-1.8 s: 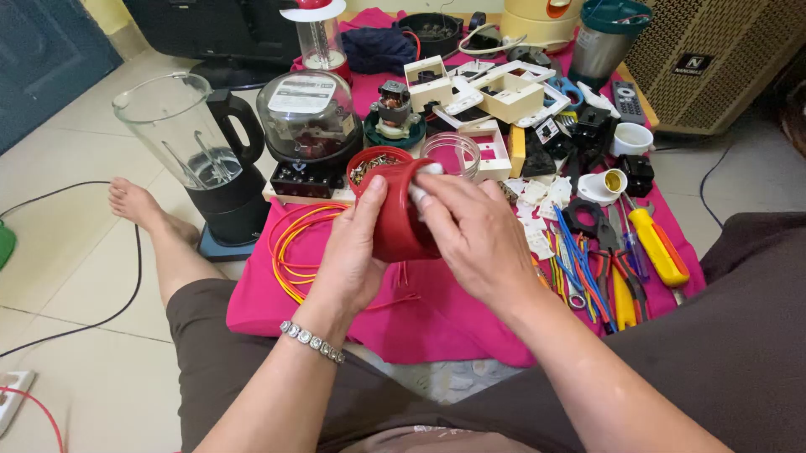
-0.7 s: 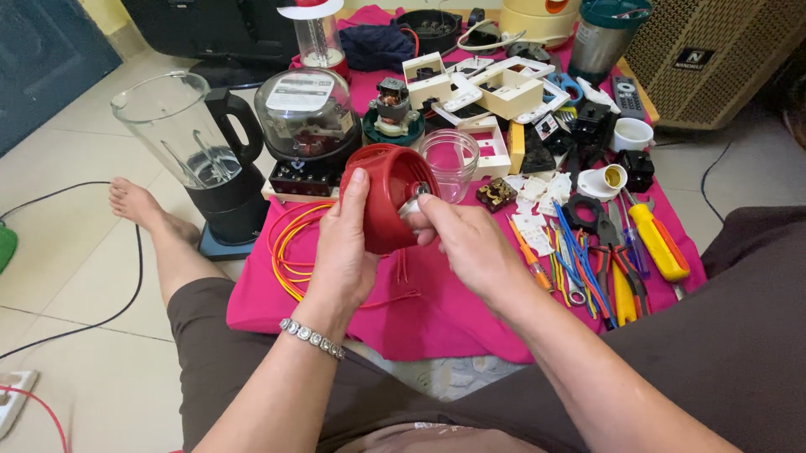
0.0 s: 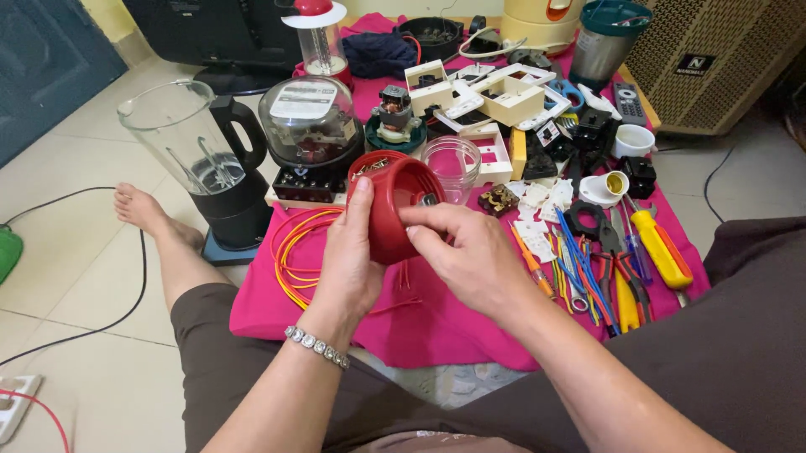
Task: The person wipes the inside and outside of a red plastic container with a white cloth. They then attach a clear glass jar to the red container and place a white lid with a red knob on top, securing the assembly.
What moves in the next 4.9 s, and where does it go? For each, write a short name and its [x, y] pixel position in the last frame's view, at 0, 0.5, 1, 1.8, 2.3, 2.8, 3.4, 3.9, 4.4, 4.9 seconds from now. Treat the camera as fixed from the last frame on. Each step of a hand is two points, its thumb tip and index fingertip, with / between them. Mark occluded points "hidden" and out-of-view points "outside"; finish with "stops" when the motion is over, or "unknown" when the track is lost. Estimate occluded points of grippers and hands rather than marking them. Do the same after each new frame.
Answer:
red plastic blender blade base: [398, 210] [394, 201] [396, 209] [407, 215] [407, 214] [413, 229] [400, 200] [405, 205] [400, 201] [406, 212]
small white cloth: [413, 226] [406, 219] [404, 173] [424, 184] [424, 184] [438, 203] [498, 165] [470, 179] [424, 234] [435, 233]
left hand: [360, 173]/[383, 190] [354, 164]/[376, 174] [368, 175]/[385, 187] [371, 174]/[392, 187] [379, 173]/[396, 186] [401, 190]/[411, 199] [330, 169]/[381, 173] [342, 173]/[383, 181] [374, 175]/[389, 188] [385, 175]/[400, 193]
right hand: [416, 236]/[396, 219] [431, 237]/[412, 224] [433, 253]/[404, 187] [472, 224]/[433, 200] [474, 223]/[431, 199] [439, 210]/[440, 196] [504, 163]/[503, 137] [474, 182]/[477, 167] [420, 233]/[425, 245] [448, 229]/[453, 225]

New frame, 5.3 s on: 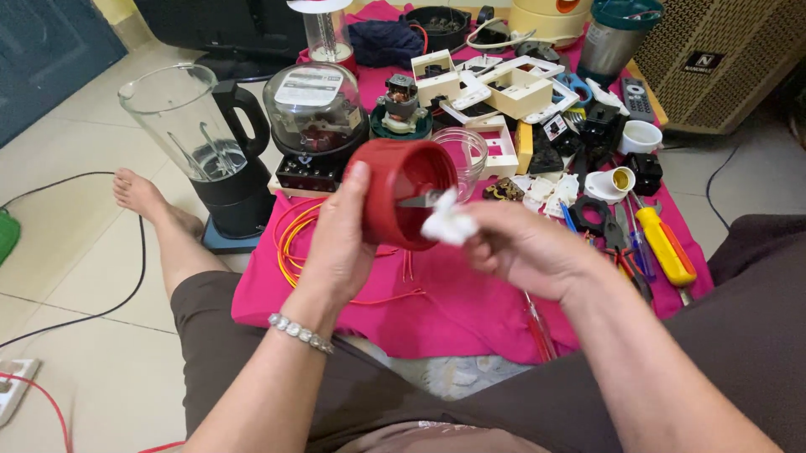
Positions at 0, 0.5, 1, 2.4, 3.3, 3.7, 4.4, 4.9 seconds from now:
red plastic blender blade base: [405, 195] [398, 190] [415, 188] [406, 195] [425, 191] [445, 225] [440, 240] [455, 231]
small white cloth: [448, 220] [474, 191] [452, 243] [428, 189] [460, 191] [473, 185] [442, 208] [492, 215]
left hand: [362, 161]/[387, 163] [345, 154]/[372, 155] [388, 156]/[401, 166] [410, 149]/[372, 173] [378, 155]/[437, 163] [459, 210]/[414, 171] [453, 258]/[425, 182] [469, 267]/[431, 166]
right hand: [456, 213]/[451, 220] [477, 186]/[473, 166] [438, 212]/[434, 232] [439, 199]/[426, 144] [446, 195]/[455, 166] [467, 184]/[463, 143] [451, 199]/[430, 169] [477, 195]/[478, 204]

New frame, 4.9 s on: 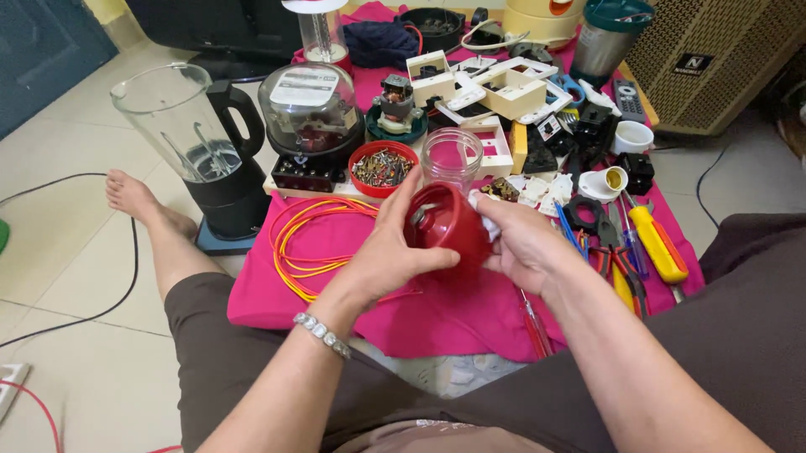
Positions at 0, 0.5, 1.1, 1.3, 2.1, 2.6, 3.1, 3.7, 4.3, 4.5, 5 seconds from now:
red plastic blender blade base: [447, 230] [411, 244] [433, 241] [452, 242] [456, 216] [446, 230] [426, 214] [454, 229] [450, 234] [461, 251] [463, 242]
small white cloth: [484, 214] [422, 227] [450, 207] [466, 202] [492, 195] [472, 192] [451, 173] [467, 182] [456, 189] [465, 192] [488, 183]
left hand: [462, 265]/[422, 166] [381, 171]/[407, 212] [426, 169]/[432, 179] [474, 227]/[440, 189] [487, 220]/[418, 169] [482, 225]/[424, 169] [457, 196]/[395, 160] [471, 215]/[422, 176] [486, 240]/[422, 150] [482, 262]/[424, 156] [439, 217]/[423, 155]
right hand: [468, 194]/[470, 203] [409, 230]/[404, 194] [430, 202]/[429, 178] [452, 194]/[441, 194] [476, 179]/[480, 162] [445, 184]/[451, 165] [457, 192]/[449, 161] [474, 176]/[461, 174] [467, 184]/[450, 178] [475, 189]/[463, 192] [491, 174]/[470, 187]

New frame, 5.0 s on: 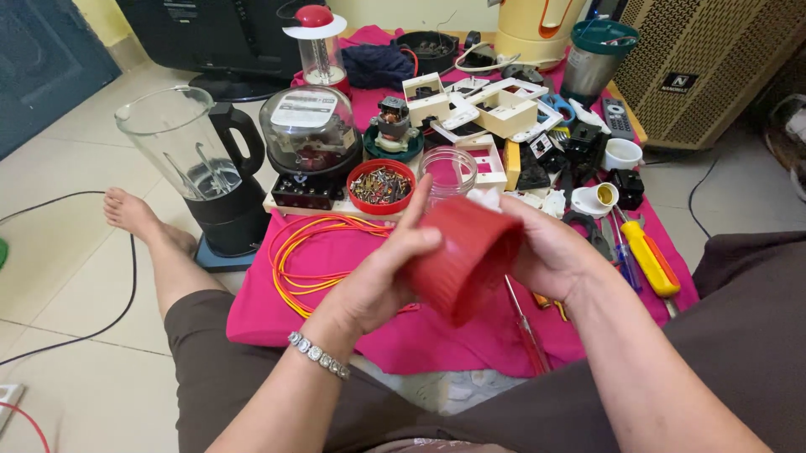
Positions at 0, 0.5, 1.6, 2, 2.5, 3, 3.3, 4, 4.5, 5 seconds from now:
red plastic blender blade base: [461, 258] [418, 204] [377, 195] [390, 189] [411, 231] [447, 251] [440, 238] [419, 238] [418, 230] [441, 247]
small white cloth: [485, 200] hidden [420, 218] [425, 203] [447, 210] [466, 215] [468, 235] [461, 203] [432, 205] [451, 203]
left hand: [438, 235]/[422, 174] [347, 180]/[403, 181] [312, 177]/[363, 169] [342, 165]/[362, 182] [408, 200]/[376, 188] [436, 201]/[417, 204] [407, 172]/[407, 202] [392, 183]/[384, 197] [433, 212]/[390, 171] [458, 258]/[437, 184]
right hand: [487, 192]/[467, 204] [463, 184]/[437, 221] [418, 239]/[432, 189] [420, 219]/[430, 167] [426, 221]/[415, 190] [467, 199]/[462, 187] [460, 210]/[459, 193] [472, 202]/[468, 192] [443, 214]/[436, 197] [459, 209]/[455, 192]

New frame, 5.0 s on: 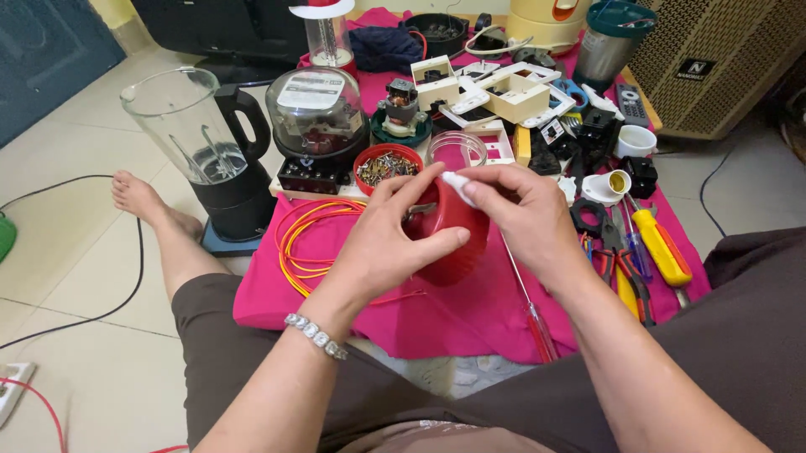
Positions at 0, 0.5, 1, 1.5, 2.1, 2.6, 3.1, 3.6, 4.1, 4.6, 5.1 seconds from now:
red plastic blender blade base: [447, 232] [423, 181] [395, 183] [426, 212] [470, 204] [408, 179] [406, 192] [450, 212] [447, 222] [449, 231] [455, 196]
small white cloth: [458, 186] [451, 185] [443, 183] [432, 180] [468, 191] [470, 172] [429, 180] [466, 164] [452, 172] [453, 176] hidden
left hand: [465, 242]/[444, 166] [351, 137]/[412, 154] [330, 154]/[398, 180] [423, 171]/[391, 176] [453, 172]/[450, 139] [320, 149]/[391, 174] [369, 152]/[361, 186] [480, 201]/[417, 142] [475, 216]/[425, 144] [472, 226]/[435, 152] [397, 145]/[439, 137]
right hand: [466, 192]/[462, 175] [478, 171]/[475, 159] [440, 202]/[446, 173] [440, 193]/[434, 173] [504, 166]/[487, 178] [462, 183]/[473, 159] [424, 200]/[417, 180] [469, 173]/[459, 157] [461, 185]/[452, 165] [467, 188]/[456, 170] [491, 175]/[481, 172]

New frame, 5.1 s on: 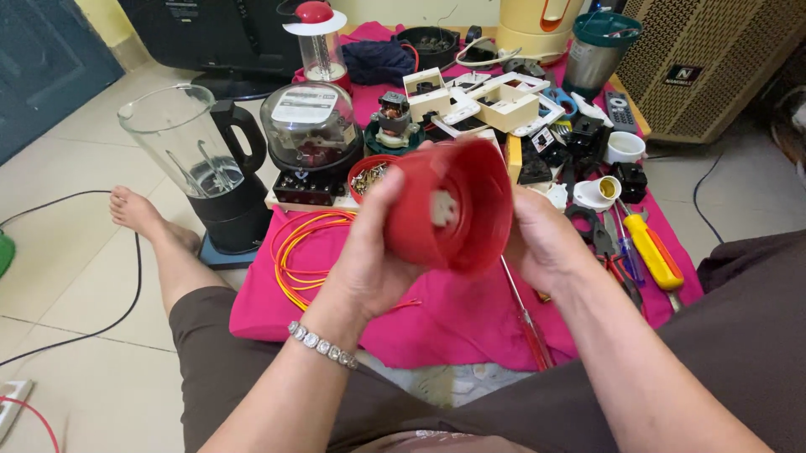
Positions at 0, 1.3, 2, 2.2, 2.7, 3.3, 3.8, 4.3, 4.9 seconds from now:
red plastic blender blade base: [447, 206] [429, 224] [425, 221] [424, 218] [417, 227] [422, 230] [442, 231] [463, 235] [487, 222]
small white cloth: hidden [434, 186] [483, 189] [473, 204] [493, 191] [518, 199] [503, 259] hidden hidden
left hand: [389, 159]/[432, 150] [389, 173]/[406, 213] [398, 170]/[402, 182] [423, 185]/[388, 165] [418, 190]/[379, 179] [373, 186]/[417, 209] [470, 263]/[431, 168] [481, 277]/[476, 175] [506, 258]/[504, 167]
right hand: [483, 186]/[473, 183] [452, 194]/[442, 178] [489, 185]/[477, 163] [472, 176]/[460, 178] [498, 171]/[492, 165] [517, 171]/[505, 157] [465, 202]/[473, 236] [500, 238]/[505, 240] [531, 207]/[535, 203]

